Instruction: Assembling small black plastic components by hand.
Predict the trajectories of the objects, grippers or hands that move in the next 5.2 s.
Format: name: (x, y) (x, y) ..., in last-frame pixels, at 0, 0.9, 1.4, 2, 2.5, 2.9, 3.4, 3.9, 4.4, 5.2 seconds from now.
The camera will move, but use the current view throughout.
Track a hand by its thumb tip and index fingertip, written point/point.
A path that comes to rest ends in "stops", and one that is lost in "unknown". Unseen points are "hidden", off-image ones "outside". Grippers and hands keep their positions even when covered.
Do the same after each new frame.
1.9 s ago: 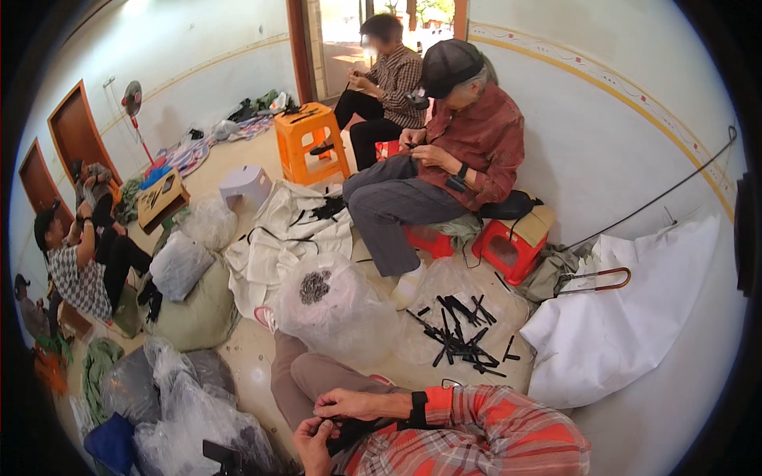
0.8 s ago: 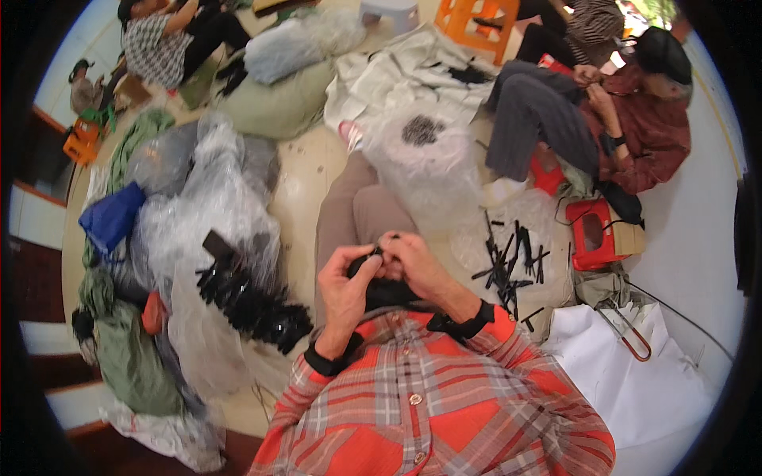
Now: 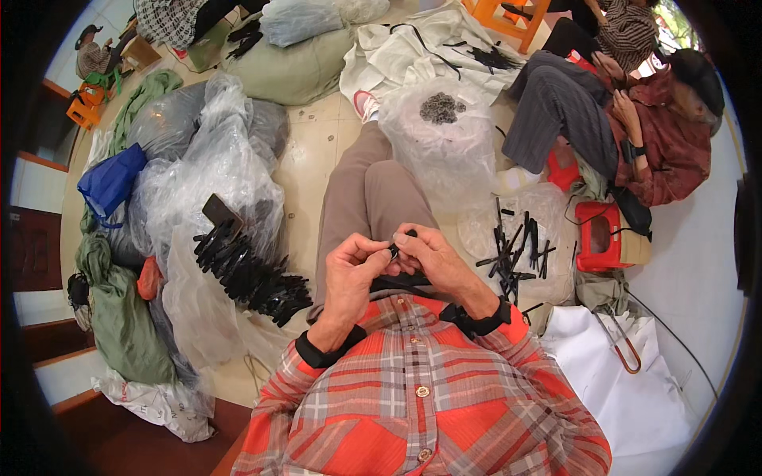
black strap with metal buckle: (398, 246) (388, 253) (397, 247) (407, 240) (405, 246) (379, 251) (381, 259) (376, 254) (380, 258) (384, 260)
left hand: (384, 252)/(384, 248) (380, 255)/(386, 250) (388, 250)/(392, 245) (395, 245)/(401, 240) (394, 247)/(400, 244) (391, 246)/(394, 239) (383, 268)/(386, 249) (378, 261)/(381, 246) (386, 265)/(384, 247) (391, 270)/(392, 251)
right hand: (399, 237)/(398, 250) (390, 241)/(386, 256) (395, 239)/(392, 249) (412, 224)/(416, 248) (406, 230)/(404, 252) (392, 264)/(404, 256) (395, 257)/(399, 251) (388, 250)/(376, 245) (394, 252)/(395, 251) (395, 261)/(395, 260)

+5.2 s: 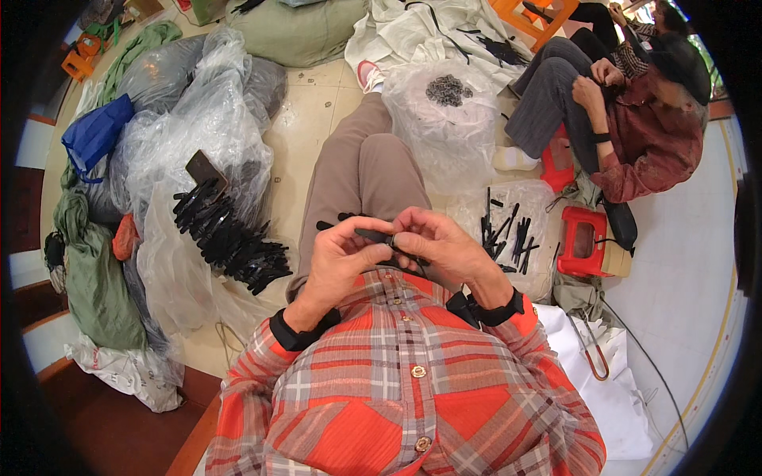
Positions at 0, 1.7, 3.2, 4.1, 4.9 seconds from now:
small metal buckle: hidden hidden (412, 135) (325, 194) (297, 211)
left hand: (389, 249)/(392, 230) (169, 226)/(171, 225) (390, 154)/(395, 125) (327, 200)/(328, 177) (287, 216)/(293, 201)
right hand: (395, 240)/(394, 240) (424, 185)/(422, 189) (425, 136)/(430, 127) (402, 212)/(401, 207) (372, 224)/(370, 214)

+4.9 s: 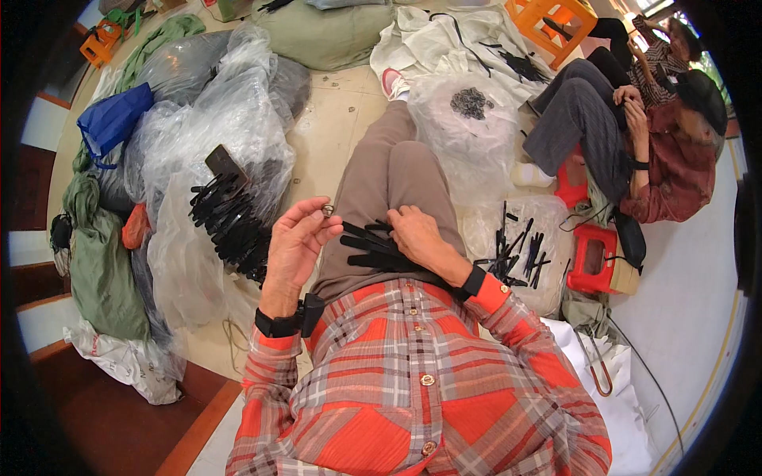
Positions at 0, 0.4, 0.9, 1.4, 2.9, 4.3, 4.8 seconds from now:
small metal buckle: (327, 209) (361, 213) (380, 224) (393, 240) (406, 316) hidden hidden
black strap: hidden (396, 221) (400, 229) (395, 241) (392, 313) (417, 258) (418, 260)
left hand: (318, 214)/(324, 200) (356, 220)/(362, 202) (375, 231)/(381, 213) (390, 251)/(393, 231) (403, 326)/(406, 307) (406, 267)/(409, 256) (403, 261)/(409, 256)
right hand: (397, 229)/(395, 219) (410, 232)/(411, 214) (413, 241)/(412, 223) (414, 251)/(410, 243) (417, 322)/(418, 333) (430, 242)/(421, 267) (431, 244)/(428, 271)

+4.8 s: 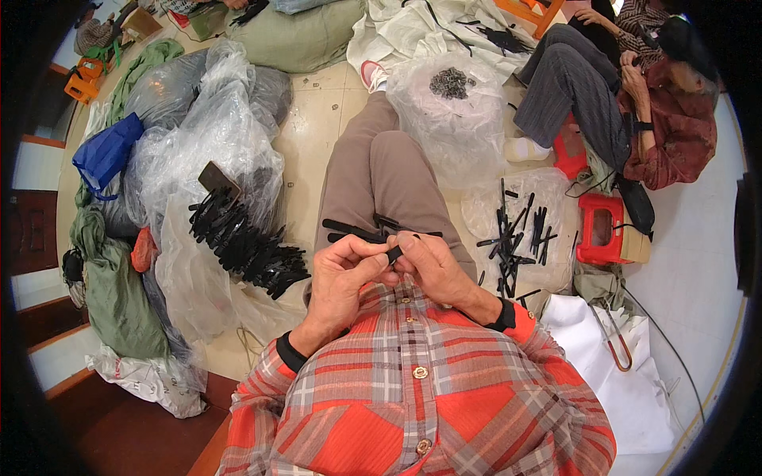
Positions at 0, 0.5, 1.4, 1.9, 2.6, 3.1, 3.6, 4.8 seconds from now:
small metal buckle: hidden (386, 259) hidden hidden hidden hidden (406, 253) hidden
black strap: (394, 253) (394, 253) (397, 255) (405, 249) (403, 250) (407, 251) (416, 247) (386, 253)
left hand: (379, 256)/(385, 250) (377, 264)/(385, 251) (387, 259)/(389, 253) (392, 253)/(392, 252) (393, 256)/(395, 251) (395, 252)/(409, 247) (403, 252)/(411, 246) (385, 248)/(393, 238)
right hand: (404, 235)/(406, 263) (405, 237)/(409, 263) (407, 238)/(407, 264) (417, 231)/(406, 256) (396, 261)/(406, 254) (400, 257)/(410, 253) (423, 235)/(429, 264) (396, 260)/(408, 251)

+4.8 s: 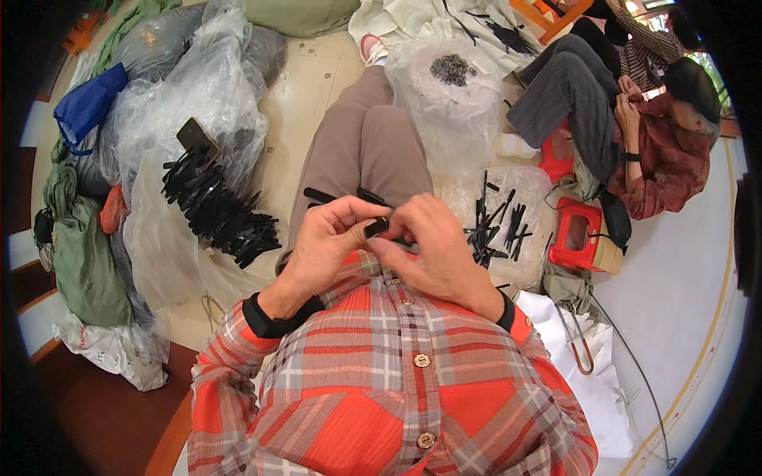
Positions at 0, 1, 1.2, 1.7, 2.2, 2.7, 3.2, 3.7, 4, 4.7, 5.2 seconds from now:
black strap: (377, 227) (388, 234) (387, 231) (371, 244) (371, 226) (373, 221) (379, 235) (374, 239) (373, 238) (318, 196) (289, 174)
left hand: (376, 222)/(385, 213) (375, 230)/(385, 218) (374, 234)/(386, 223) (374, 253)/(381, 241) (374, 238)/(378, 218) (376, 228)/(380, 219) (382, 240)/(384, 228) (384, 249)/(384, 234) (380, 247)/(377, 228) (356, 225)/(356, 212) (276, 165)/(278, 168)
right hand: (388, 236)/(402, 229) (397, 240)/(402, 234) (401, 211)/(403, 192) (382, 242)/(385, 249) (397, 220)/(386, 217) (388, 219)/(365, 214) (394, 225)/(395, 223) (391, 234)/(390, 232) (393, 236)/(396, 250) (372, 225)/(374, 229) (320, 188)/(327, 204)

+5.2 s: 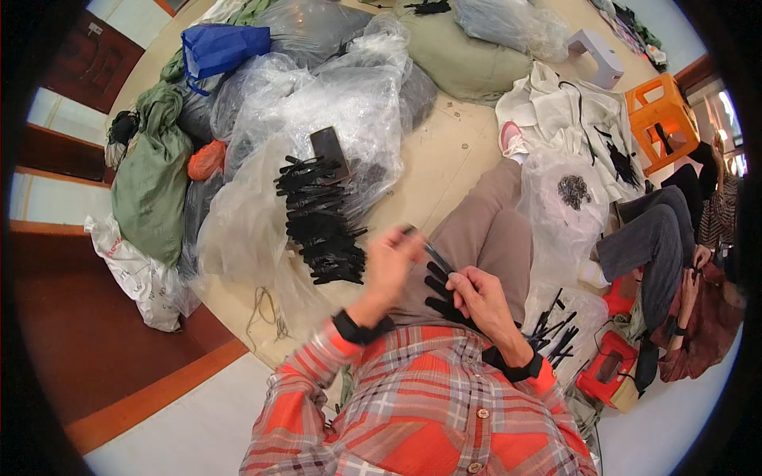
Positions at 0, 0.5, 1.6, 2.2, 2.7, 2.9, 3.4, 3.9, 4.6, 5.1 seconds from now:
small metal buckle: hidden hidden (580, 227) (433, 256) (440, 280) (453, 288) (479, 315) (482, 336) (468, 378) (471, 359)
black strap: hidden hidden hidden (453, 285) (468, 271) (483, 294) (497, 326) (474, 332) (457, 373) (460, 356)
left hand: (420, 236)/(420, 238) (269, 179)/(262, 176) (512, 243)/(513, 241) (430, 253)/(435, 241) (436, 285)/(440, 271) (450, 295)/(457, 277) (475, 319)/(485, 304) (474, 344)/(485, 327) (460, 383)/(469, 367) (469, 367)/(473, 353)
right hand: (454, 278)/(452, 291) (571, 237)/(568, 240) (589, 228)/(582, 227) (478, 295)/(481, 289) (488, 291)/(485, 284) (502, 317)/(490, 307) (519, 338)/(507, 333) (493, 345)/(488, 348) (477, 382)/(473, 388) (478, 362)/(469, 365)

